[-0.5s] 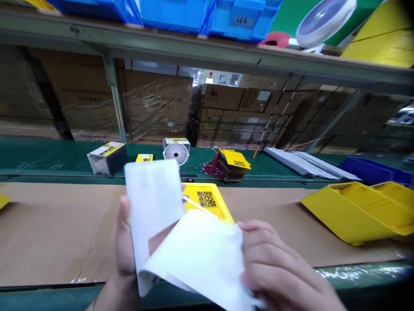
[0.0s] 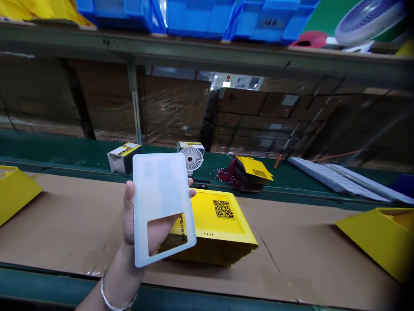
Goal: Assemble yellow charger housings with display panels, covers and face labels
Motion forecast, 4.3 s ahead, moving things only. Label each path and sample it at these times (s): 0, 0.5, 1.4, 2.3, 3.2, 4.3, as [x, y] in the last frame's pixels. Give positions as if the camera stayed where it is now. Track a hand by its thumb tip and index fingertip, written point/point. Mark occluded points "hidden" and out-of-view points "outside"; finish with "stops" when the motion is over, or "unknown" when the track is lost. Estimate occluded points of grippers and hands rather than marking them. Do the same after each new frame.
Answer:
yellow adhesive face label: [163, 207] [163, 210] [203, 208] [205, 214] [198, 212] [200, 208]
left hand: [136, 179]/[170, 168] [141, 187]/[163, 171] [204, 233]/[201, 195] [205, 234]/[205, 197] [200, 227]/[201, 194] [161, 259]/[154, 233]

